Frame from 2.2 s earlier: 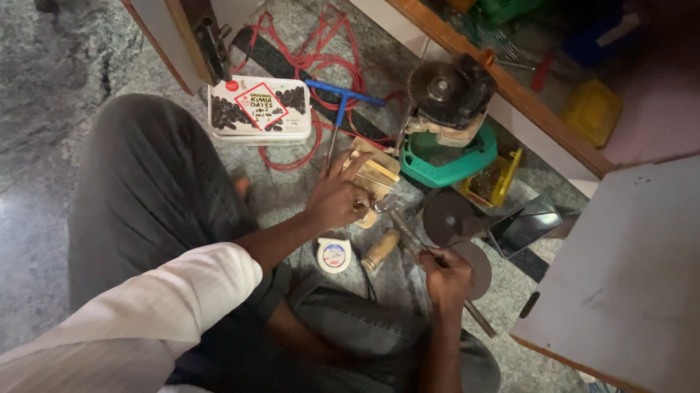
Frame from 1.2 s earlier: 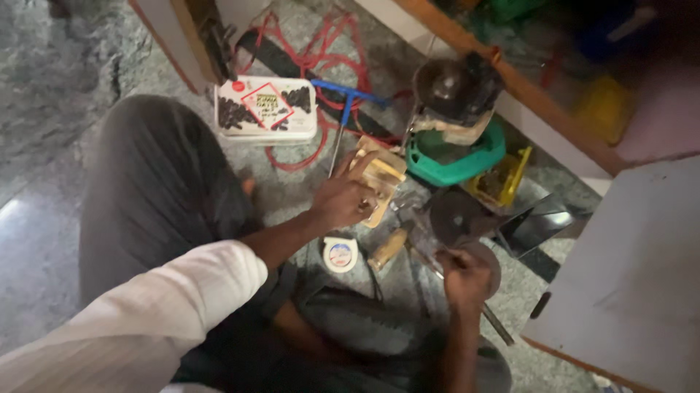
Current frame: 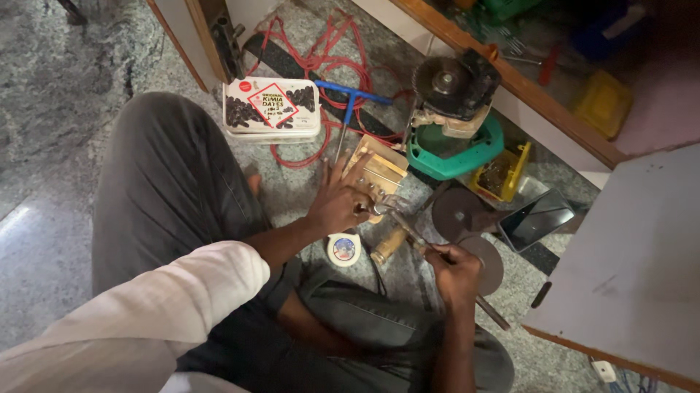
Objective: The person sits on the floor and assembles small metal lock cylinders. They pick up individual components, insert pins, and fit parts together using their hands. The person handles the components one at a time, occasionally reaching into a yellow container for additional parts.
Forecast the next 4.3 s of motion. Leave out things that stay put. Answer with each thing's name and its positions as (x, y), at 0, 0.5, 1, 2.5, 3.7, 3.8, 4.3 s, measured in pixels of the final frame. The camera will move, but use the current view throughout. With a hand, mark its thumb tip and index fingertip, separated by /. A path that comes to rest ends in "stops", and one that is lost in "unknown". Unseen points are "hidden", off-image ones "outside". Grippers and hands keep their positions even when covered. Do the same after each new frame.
claw hammer: (437, 259) (436, 258) (457, 264) (463, 270) stops
small metal cylinder part: hidden hidden hidden (441, 312) (453, 284) (461, 296) (429, 253)
left hand: (367, 219)/(367, 211) (364, 218)/(369, 208) (364, 218)/(367, 212) (456, 343)/(425, 324) (476, 309)/(476, 281) (480, 325)/(484, 300) (399, 260)/(433, 222)
right hand: (426, 250)/(429, 246) (430, 252)/(434, 249) (447, 250)/(458, 244) (451, 299)/(450, 294) (480, 291)/(466, 274) (478, 293)/(464, 278) (480, 262)/(469, 255)

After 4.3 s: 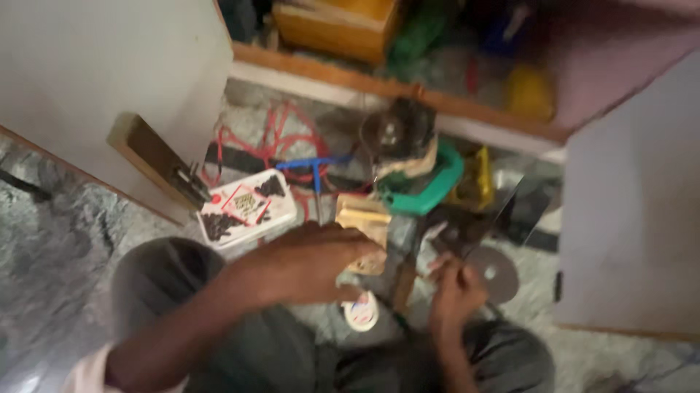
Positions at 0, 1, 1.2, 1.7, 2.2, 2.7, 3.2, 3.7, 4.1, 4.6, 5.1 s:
small metal cylinder part: (403, 272) (340, 222) (335, 220) hidden hidden hidden hidden (339, 221) (342, 217) (355, 220) (368, 222)
thin metal hex key: (340, 219) (340, 219) (340, 219) (340, 219) (340, 219) (340, 219) (353, 219) (357, 208) (371, 212) (360, 213) (358, 207)
wooden-handled chisel: (407, 278) (407, 278) (407, 278) (393, 260) (408, 270) stops
left hand: (357, 296)/(378, 250) (339, 233)/(338, 222) (337, 230)/(335, 222) (330, 232)/(333, 218) (320, 215)/(322, 204) (318, 215)/(316, 215) (321, 222)/(324, 211) (337, 223)/(333, 217) (340, 217)/(342, 217) (341, 228)/(338, 225) (357, 227)/(366, 215)
right hand: (452, 265)/(441, 261) (397, 245)/(391, 243) (398, 244)/(392, 243) (380, 267)/(394, 255) (415, 279)/(422, 262) (380, 242)/(382, 223) (384, 232)/(386, 222) (391, 226)/(395, 219) (406, 223)/(410, 217) (384, 223)/(388, 217) (372, 221)/(372, 216)

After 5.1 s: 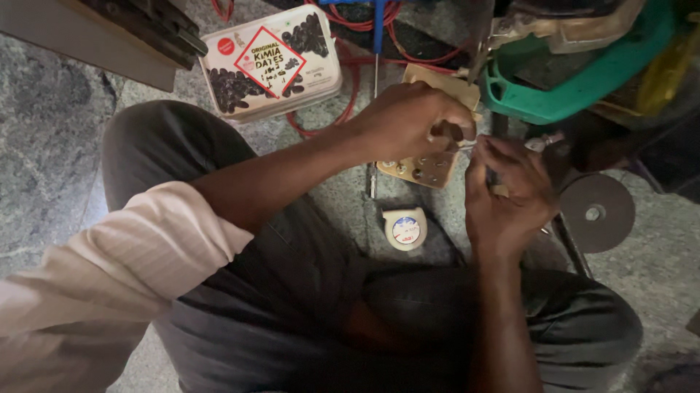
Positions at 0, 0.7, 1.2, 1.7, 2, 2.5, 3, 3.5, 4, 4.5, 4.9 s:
small metal cylinder part: (464, 142) (454, 141) (457, 143) (469, 152) (460, 159) (455, 173) (449, 187) (444, 202) (450, 202) (455, 202) (457, 199)
thin metal hex key: (475, 144) (464, 147) (473, 159) (482, 186) hidden hidden hidden hidden hidden hidden hidden
left hand: (443, 146)/(463, 128) (447, 152)/(456, 143) (447, 151)/(454, 149) (440, 154)/(441, 151) (433, 174)/(456, 164) (435, 187)/(459, 163) (421, 191)/(443, 177) (431, 201)/(448, 193) (440, 209)/(461, 201) (442, 202)/(455, 204) (450, 201)/(461, 201)
right hand: (477, 149)/(480, 143) (456, 150)/(471, 146) (457, 152)/(473, 150) (444, 154)/(484, 135) (447, 172)/(523, 58) (410, 164)/(519, 56) (450, 173)/(546, 82) (458, 166)/(501, 132) (420, 202)/(535, 113) (618, 174)/(643, 137) (634, 134)/(667, 100)

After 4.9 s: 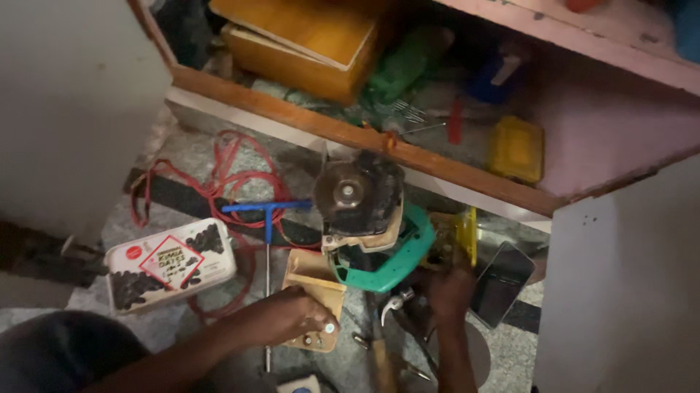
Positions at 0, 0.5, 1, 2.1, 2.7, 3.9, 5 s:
small metal cylinder part: (329, 327) (332, 330) (328, 315) outside (297, 336) (292, 340) (299, 339)
left hand: (323, 329)/(333, 329) (327, 332)/(337, 328) (327, 321)/(335, 322) outside (284, 343)/(296, 329) (285, 346)/(291, 338) (296, 346)/(301, 336)
right hand: (445, 264)/(452, 242) (436, 253)/(436, 253) (447, 258)/(451, 250) (365, 387)/(358, 374) (308, 352)/(311, 333) (307, 340)/(304, 336) (293, 359)/(292, 346)

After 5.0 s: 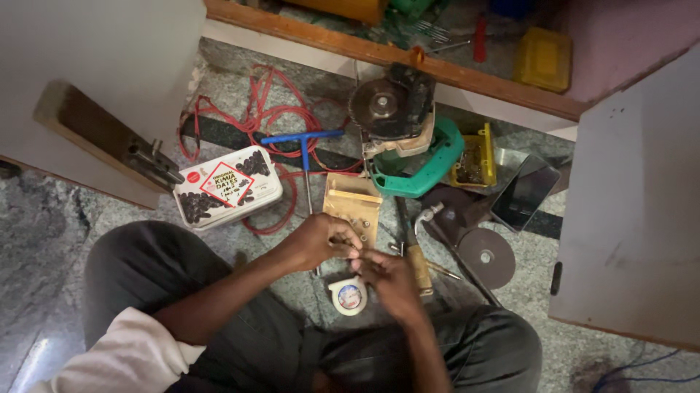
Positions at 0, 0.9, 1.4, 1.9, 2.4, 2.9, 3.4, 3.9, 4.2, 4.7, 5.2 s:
small metal cylinder part: (355, 251) (357, 255) (353, 253) (354, 247) (356, 247) (352, 246) (350, 245) (346, 233) (350, 245) (355, 277) (352, 259)
thin metal hex key: hidden hidden (369, 258) (382, 264) (395, 271) stops
left hand: (354, 256)/(357, 249) (353, 257)/(357, 253) (348, 239)/(345, 258) (354, 240)/(356, 253) (355, 250)/(356, 248) (352, 249)/(352, 250) (348, 245)/(348, 249) (345, 236)/(345, 237) (349, 247)/(350, 248) (352, 276)/(355, 291) (349, 260)/(347, 277)
right hand: (352, 267)/(349, 258) (358, 269)/(356, 261) (374, 261)/(378, 260) (361, 263)/(367, 248) (475, 180)/(472, 164) (466, 179)/(473, 177) (462, 184)/(468, 182) (473, 188)/(475, 183) (428, 263)/(416, 259) (384, 262)/(378, 256) (370, 258)/(366, 250)

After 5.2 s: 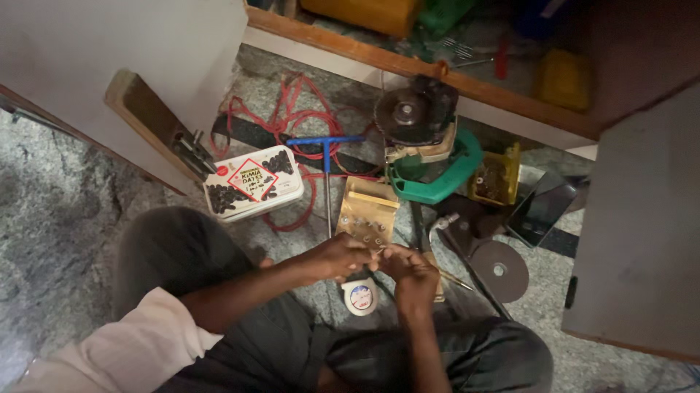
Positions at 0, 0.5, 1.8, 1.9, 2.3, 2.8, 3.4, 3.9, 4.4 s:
small metal cylinder part: (374, 254) (371, 244) (378, 241) (377, 240) (376, 240) (377, 243) (368, 243) (362, 240) (368, 243)
small brass screw: (382, 250) (378, 248) (385, 243) (382, 242) (381, 241) (383, 242) (372, 239) hidden hidden
left hand: (372, 255)/(369, 271) (376, 251)/(368, 247) (371, 235)/(378, 244) (369, 234)/(379, 241) (366, 233)/(375, 240) (369, 241)/(376, 243) (365, 247)/(369, 252) (361, 228)/(372, 229) (364, 228)/(378, 234)
right hand: (390, 254)/(387, 248) (380, 251)/(376, 245) (391, 249)/(384, 241) (391, 247)/(384, 241) (389, 246)/(382, 240) (388, 246)/(387, 240) (374, 249)/(374, 240) (361, 253)/(364, 241) (365, 252)/(376, 248)

